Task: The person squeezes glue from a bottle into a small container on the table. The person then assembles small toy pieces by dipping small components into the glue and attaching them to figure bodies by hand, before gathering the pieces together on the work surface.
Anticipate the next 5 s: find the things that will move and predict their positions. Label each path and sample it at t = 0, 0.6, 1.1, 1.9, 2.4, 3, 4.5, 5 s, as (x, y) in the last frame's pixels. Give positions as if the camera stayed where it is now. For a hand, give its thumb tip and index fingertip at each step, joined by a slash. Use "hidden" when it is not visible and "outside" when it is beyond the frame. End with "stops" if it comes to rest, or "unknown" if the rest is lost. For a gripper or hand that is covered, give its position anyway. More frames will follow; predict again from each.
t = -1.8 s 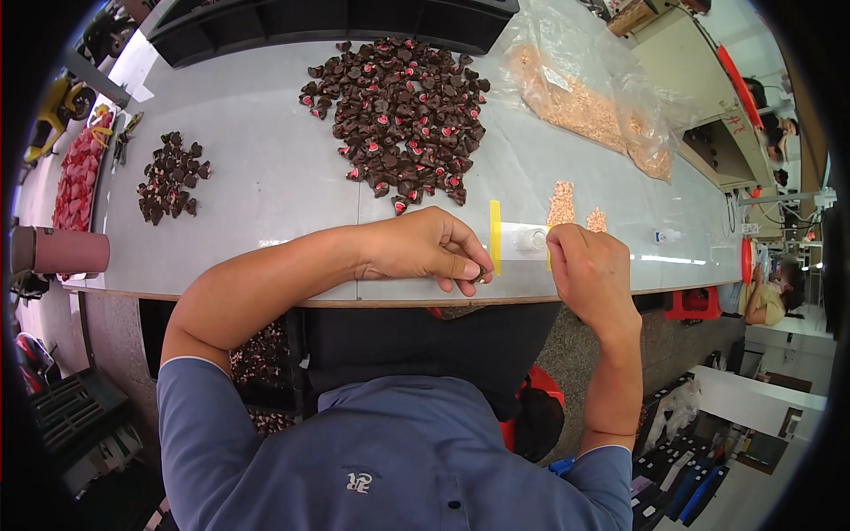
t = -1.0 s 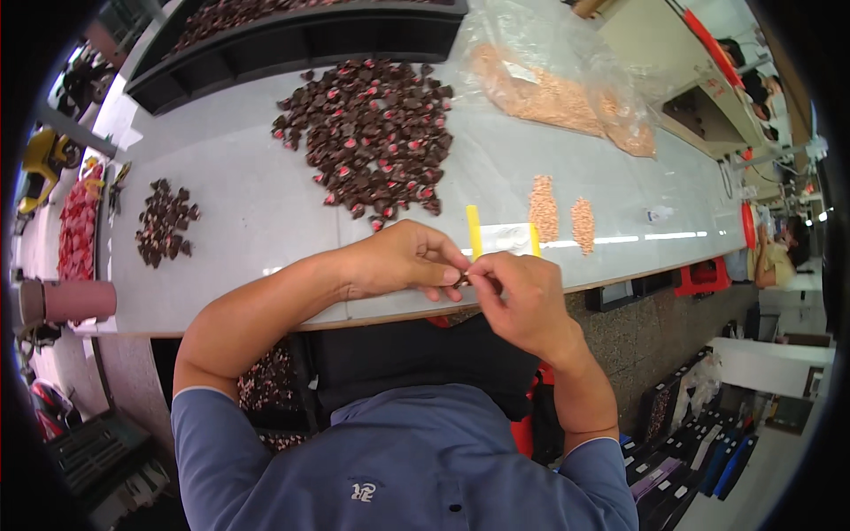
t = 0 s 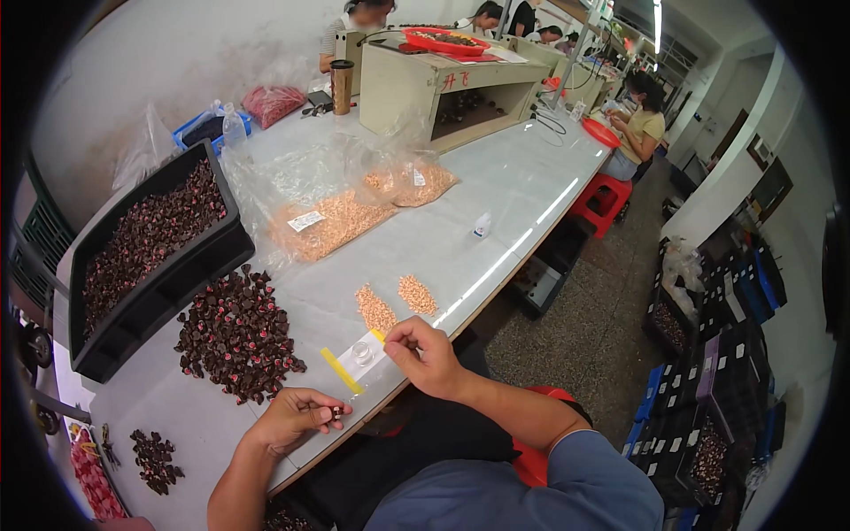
right hand: (386, 349)/(388, 343) (461, 323)/(453, 329) (477, 350)/(470, 356) (431, 368)/(436, 363) (439, 406)/(421, 403) (346, 412)/(341, 406) (379, 447)/(381, 439) (427, 422)/(454, 422)

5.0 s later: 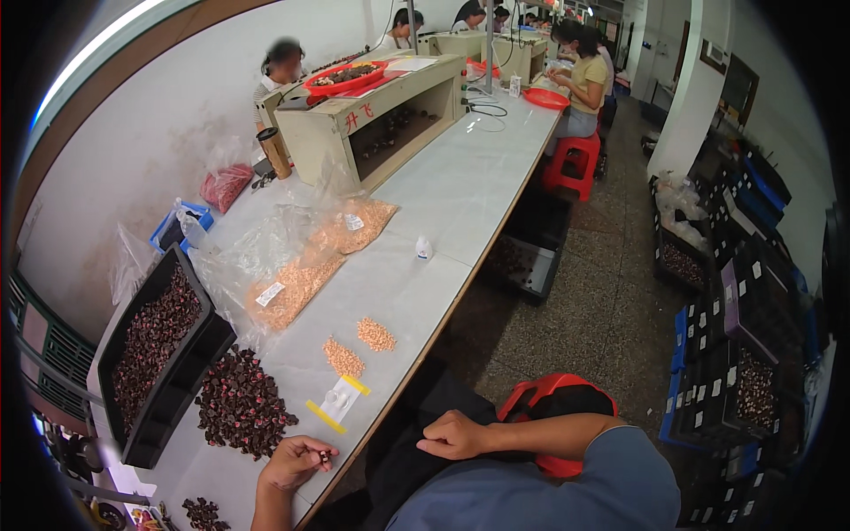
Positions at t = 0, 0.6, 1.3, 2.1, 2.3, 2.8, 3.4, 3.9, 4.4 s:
dark brown toy figure body: (324, 457) (335, 445) (348, 446) (342, 447) (337, 448) (334, 453) (322, 447) stops
left hand: (318, 456)/(323, 449) (330, 444)/(336, 436) (342, 446)/(349, 435) (334, 446)/(344, 438) (329, 448)/(338, 440) (328, 452)/(336, 445) (317, 449)/(323, 439) stops
right hand: (419, 445)/(447, 439) (361, 401)/(367, 398) (417, 327)/(410, 321) (398, 336)/(402, 317) (399, 340)/(402, 320) (403, 341)/(404, 335) (380, 356)/(373, 341) (381, 352)/(381, 341) (379, 354)/(386, 353)

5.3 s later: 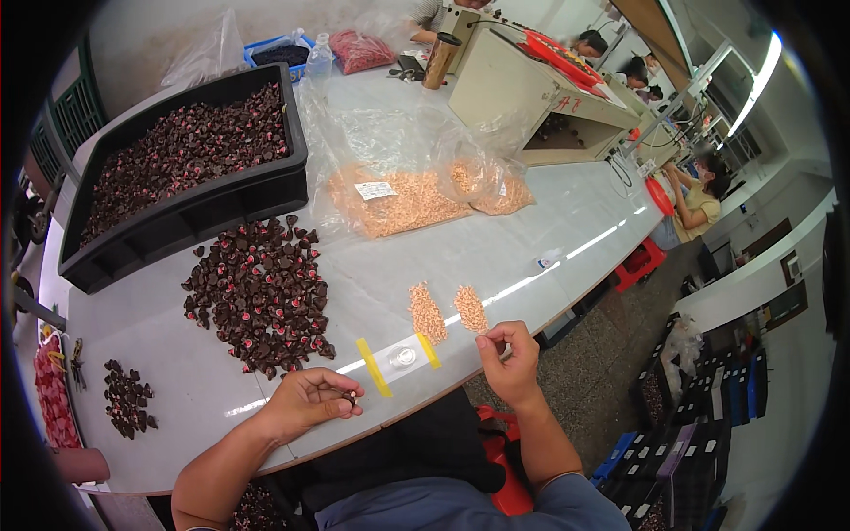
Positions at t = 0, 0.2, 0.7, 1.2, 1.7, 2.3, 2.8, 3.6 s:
left hand: (347, 404)/(352, 387) (348, 405)/(352, 388) (352, 403)/(358, 387) (352, 400)/(360, 385) (356, 400)/(365, 387) (340, 399)/(341, 390) (161, 400)/(152, 389) (326, 427)/(330, 427)
right hand: (481, 335)/(488, 334) (479, 335)/(485, 334) (488, 330)/(489, 324) (490, 332)/(494, 327) (476, 345)/(481, 346) (418, 397)/(425, 397) (389, 411)/(399, 413) (338, 428)/(344, 428)

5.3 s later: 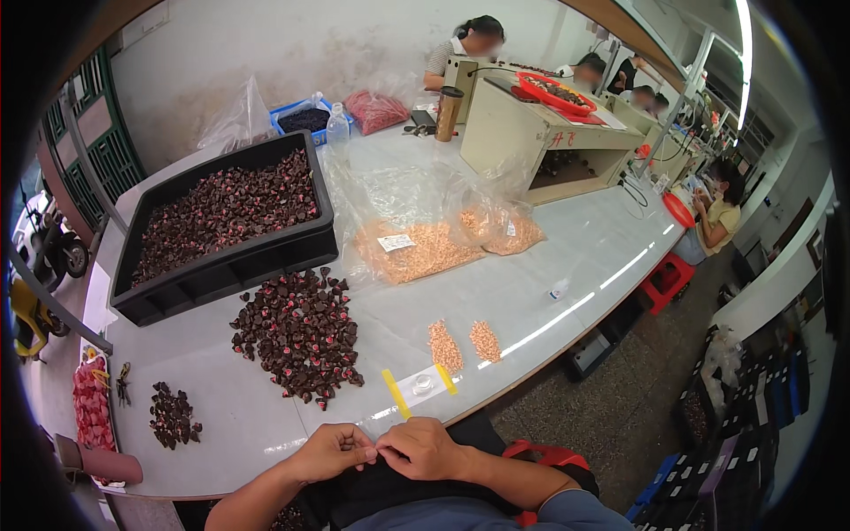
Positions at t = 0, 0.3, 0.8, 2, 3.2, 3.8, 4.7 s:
dark brown toy figure body: (321, 404) (321, 404) (321, 404) hidden (363, 414) (369, 417) (378, 422)
tiny peach toy component: hidden hidden hidden (404, 436) hidden hidden (383, 422)
left hand: (374, 450)/(371, 449) (371, 452)/(369, 453) (371, 451)/(368, 450) (339, 413)/(321, 407) (366, 397)/(376, 412) (379, 421)/(382, 424) (376, 423)/(389, 416)
right hand: (384, 447)/(385, 445) (381, 449)/(382, 446) (382, 447)/(382, 446) (414, 435)/(412, 435) (452, 374)/(451, 374) (446, 375)/(446, 375) (395, 421)/(389, 420)

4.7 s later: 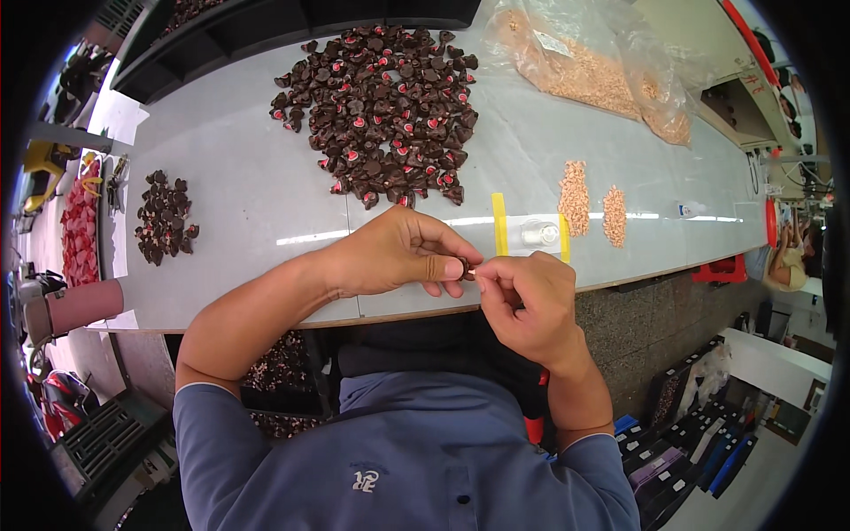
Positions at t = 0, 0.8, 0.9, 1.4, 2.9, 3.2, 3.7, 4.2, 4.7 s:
dark brown toy figure body: (466, 268) (456, 262) (452, 263) (449, 272) (474, 272) (475, 274) (472, 271) (468, 276) (459, 277)
tiny peach toy component: (473, 271) (459, 265) (456, 266) hidden hidden hidden hidden hidden hidden
tiny peach toy component: hidden hidden hidden hidden hidden hidden (484, 269) (475, 272) (466, 272)
right hand: (487, 274)/(486, 274) (512, 273)/(510, 262) (503, 277)/(501, 266) (470, 280)/(481, 279) (569, 238)/(575, 239) (571, 237)/(575, 238) (500, 269)/(503, 269) (488, 270)/(498, 258) (519, 251)/(530, 242)

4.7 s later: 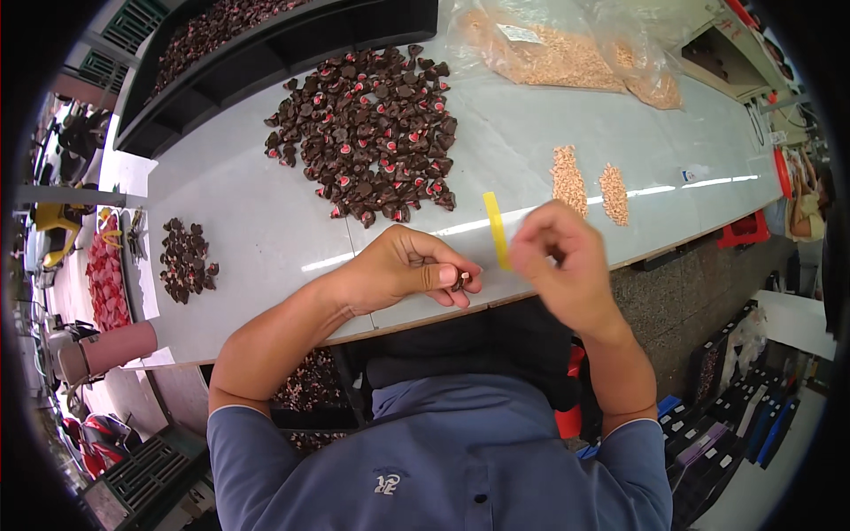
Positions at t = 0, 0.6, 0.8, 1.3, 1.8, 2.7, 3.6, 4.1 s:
dark brown toy figure body: (460, 280) (454, 273) (458, 271) (457, 268) (447, 274) hidden (456, 266) (458, 256)
tiny peach toy component: (465, 275) (455, 268) (457, 267) (457, 262) hidden hidden (458, 260) (458, 248)
left hand: (459, 269)/(473, 273) (449, 265)/(467, 257) (450, 264)/(469, 253) (448, 259)/(467, 251) (449, 270)/(462, 266) (447, 263)/(458, 258) (455, 269)/(469, 252) (454, 256)/(468, 240)
right hand: (512, 247)/(522, 236) (593, 227)/(596, 223) (588, 223)/(594, 220) (584, 236)/(587, 229) (469, 275)/(473, 273) (471, 267)/(476, 265) (594, 222)/(597, 221) (593, 219)/(599, 220)

